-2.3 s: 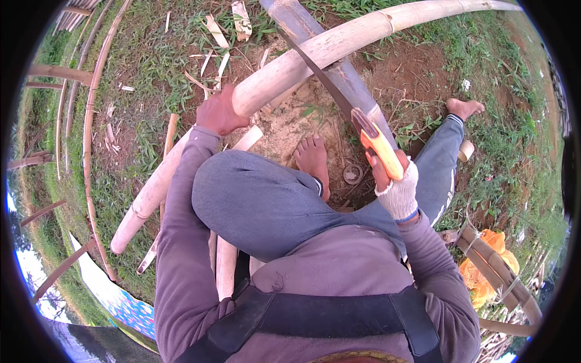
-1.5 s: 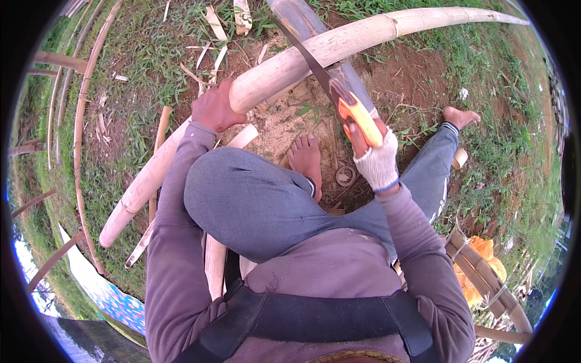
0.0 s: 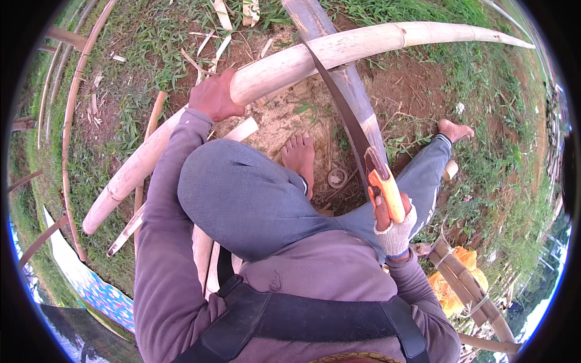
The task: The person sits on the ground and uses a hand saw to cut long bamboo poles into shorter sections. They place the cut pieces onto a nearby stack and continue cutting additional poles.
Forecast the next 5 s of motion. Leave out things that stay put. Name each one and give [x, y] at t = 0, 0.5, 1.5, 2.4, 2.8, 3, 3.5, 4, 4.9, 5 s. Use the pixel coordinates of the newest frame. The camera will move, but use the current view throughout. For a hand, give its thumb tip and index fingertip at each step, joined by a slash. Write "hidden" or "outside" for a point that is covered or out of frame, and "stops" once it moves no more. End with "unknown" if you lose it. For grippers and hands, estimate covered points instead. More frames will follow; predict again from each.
hand saw with orange handle: [368, 154] [367, 149] [341, 89] [324, 56] [368, 157] [319, 45] [328, 71] [330, 93] [337, 161] [333, 147]
thick bamboo section: [180, 123] [178, 123] [178, 120] [182, 119] [180, 124] [183, 118] [192, 108] [201, 104] stops
long bamboo pole: [418, 33] [416, 33] [419, 33] [424, 37] [410, 30] [425, 36] [422, 41] [403, 43] [384, 42] [389, 42]
right hand: [371, 184]/[372, 178] [373, 188]/[375, 179] [353, 131]/[358, 130] [338, 100]/[344, 97] [369, 186]/[370, 178] [330, 81]/[339, 82] [338, 114]/[346, 116] [340, 135]/[345, 135] [350, 196]/[353, 188] [347, 179]/[351, 174]

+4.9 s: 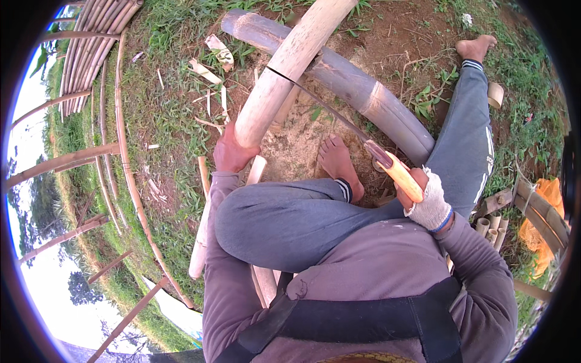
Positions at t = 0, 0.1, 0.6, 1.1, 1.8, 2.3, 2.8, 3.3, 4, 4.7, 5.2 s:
hand saw with orange handle: [370, 147] [359, 136] [366, 143] [348, 130] [325, 111] [338, 123] [369, 132] [431, 74] [434, 82] stops
thick bamboo section: [231, 152] [231, 151] [230, 151] [231, 147] [231, 146] [231, 145] [224, 145] [202, 179] [206, 219] [248, 245] [285, 279]
long bamboo pole: [327, 14] [330, 11] [340, 0] outside outside outside outside stops
long pale split bamboo strip: [257, 171] [257, 171] [257, 171] [257, 171] [257, 171] [257, 171] [257, 171] [257, 171] [227, 235] [234, 213] [234, 213]
left hand: [258, 147]/[236, 122] [258, 146]/[236, 120] [257, 146]/[238, 119] [257, 145]/[238, 119] [256, 145]/[238, 120] [254, 146]/[236, 120] [248, 140]/[226, 115] [218, 160]/[180, 147] [212, 263]/[219, 247] [235, 315]/[234, 304] [282, 320]/[301, 330]
right hand: [389, 181]/[389, 172] [379, 166]/[381, 159] [385, 174]/[380, 158] [371, 164]/[373, 157] [353, 150]/[356, 137] [359, 161]/[360, 142] [395, 171]/[396, 163] [424, 108]/[434, 91] [218, 143]/[211, 83] [223, 109]/[229, 93] [344, 61]/[336, 50]

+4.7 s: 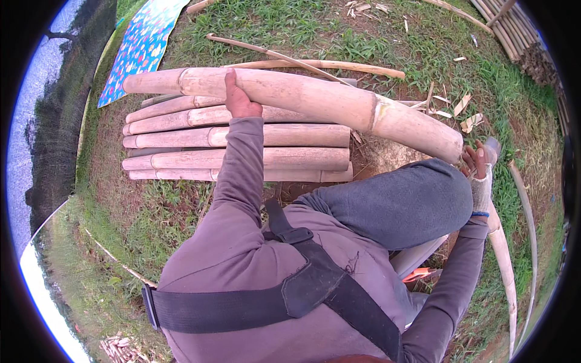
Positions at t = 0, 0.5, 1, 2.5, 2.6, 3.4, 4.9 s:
thick bamboo section: [300, 94] [228, 125] [235, 121] [255, 126] [255, 126] [327, 124] [327, 124]
long pale split bamboo strip: [295, 62] [295, 62] [295, 62] [295, 62] [295, 62] [295, 62] [443, 125]
short thin bamboo slat: [322, 64] [322, 64] [322, 64] [322, 64] [322, 64] [336, 63] outside
left hand: [228, 70]/[238, 69] [186, 126]/[169, 150] [275, 126]/[272, 93] [303, 136]/[318, 105] [304, 134]/[319, 104] [344, 72]/[351, 59] [411, 132]/[425, 114]
right hand: [482, 149]/[474, 143] [464, 215]/[466, 210] [441, 242]/[443, 239] [418, 271]/[420, 273] [417, 271]/[419, 272] [407, 278]/[410, 281] [347, 347]/[337, 346]

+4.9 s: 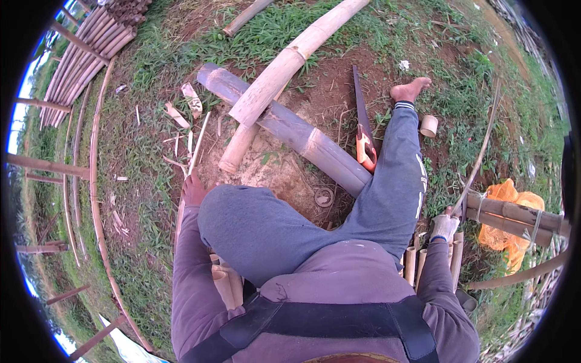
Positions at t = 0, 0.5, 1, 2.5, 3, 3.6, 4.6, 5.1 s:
long pale split bamboo strip: [188, 181] [182, 210] [156, 196] [442, 126] stops
short thin bamboo slat: [477, 168] [461, 156] [460, 167] stops
left hand: [214, 184]/[193, 169] [196, 206]/[177, 198] [166, 190]/[157, 189] outside outside outside [286, 273]/[287, 269] [281, 300]/[282, 290]
right hand: [451, 206]/[450, 212] [423, 177]/[432, 171] [384, 160]/[396, 147] [416, 196]/[418, 183] [469, 339]/[438, 316] unknown

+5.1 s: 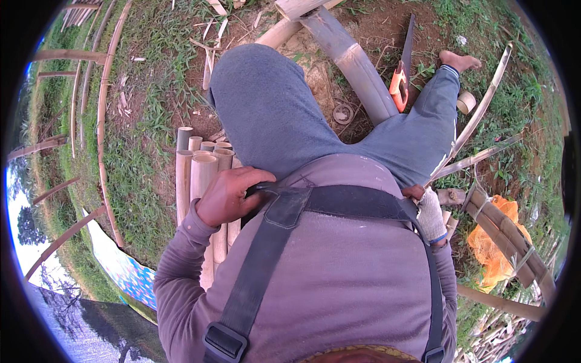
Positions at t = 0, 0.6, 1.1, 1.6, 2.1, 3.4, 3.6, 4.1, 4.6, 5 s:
left hand: [263, 195]/[269, 181] [259, 201]/[259, 188] [242, 191]/[243, 180] [230, 175]/[231, 167] [227, 168]/[228, 162] [260, 201]/[254, 201] [262, 195]/[252, 201] [265, 197]/[252, 199] [250, 203]/[251, 191] [252, 201]/[255, 196]
right hand: [401, 204]/[402, 196] [408, 197]/[403, 188] [405, 189]/[409, 176] [408, 169]/[394, 161] [249, 204]/[248, 178] [258, 172]/[260, 167] [257, 184]/[261, 176] [263, 192]/[266, 180] [261, 183]/[263, 174] [262, 174]/[267, 168]

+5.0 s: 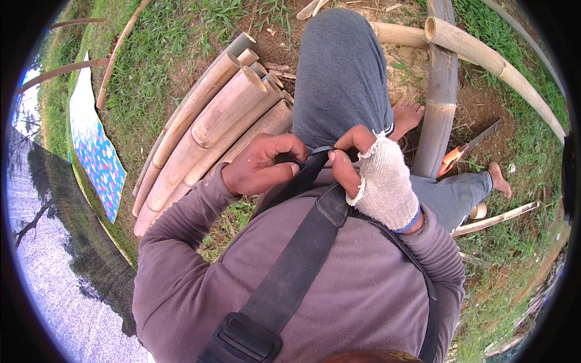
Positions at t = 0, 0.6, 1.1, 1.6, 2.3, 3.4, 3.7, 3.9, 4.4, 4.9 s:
left hand: [295, 168]/[301, 165] [301, 146]/[300, 143] [289, 171]/[283, 170] [302, 156]/[288, 150] [302, 150]/[291, 141] [299, 178]/[300, 164] [252, 167]/[262, 157] [263, 159]/[267, 152] [292, 122]/[308, 110] [385, 294]/[387, 265]
right hand: [336, 158]/[343, 155] [310, 140]/[325, 148] [320, 141]/[328, 152] [314, 145]/[325, 154] [313, 157]/[317, 150] [364, 148]/[367, 147] [424, 232]/[423, 230] [383, 275]/[370, 269] [388, 279]/[394, 273] [398, 276]/[414, 270]

